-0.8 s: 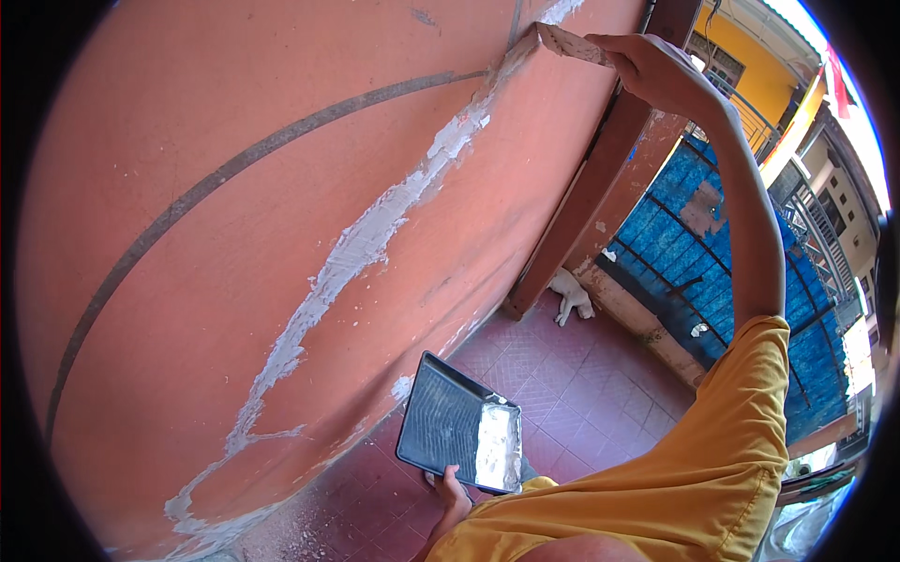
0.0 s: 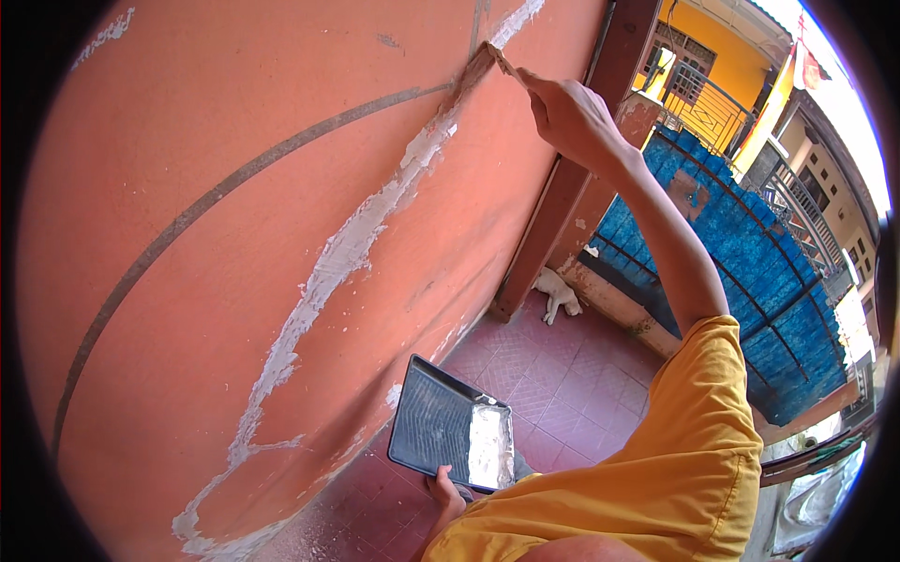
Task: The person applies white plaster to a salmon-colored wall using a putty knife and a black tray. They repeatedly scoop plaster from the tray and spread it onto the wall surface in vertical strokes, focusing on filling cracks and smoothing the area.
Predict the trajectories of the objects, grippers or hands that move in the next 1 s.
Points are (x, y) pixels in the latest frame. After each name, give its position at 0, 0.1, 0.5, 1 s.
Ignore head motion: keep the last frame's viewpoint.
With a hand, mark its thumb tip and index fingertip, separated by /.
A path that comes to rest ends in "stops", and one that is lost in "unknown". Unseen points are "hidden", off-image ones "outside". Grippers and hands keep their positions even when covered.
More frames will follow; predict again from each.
putty knife: (523, 80) (504, 94) (488, 318) (521, 453)
left hand: (444, 467)/(440, 464) (444, 468)/(439, 464) (430, 462)/(432, 458) (407, 454)/(400, 447)
right hand: (536, 96)/(516, 68) (523, 117)/(504, 89) (505, 322)/(478, 310) (526, 457)/(511, 442)

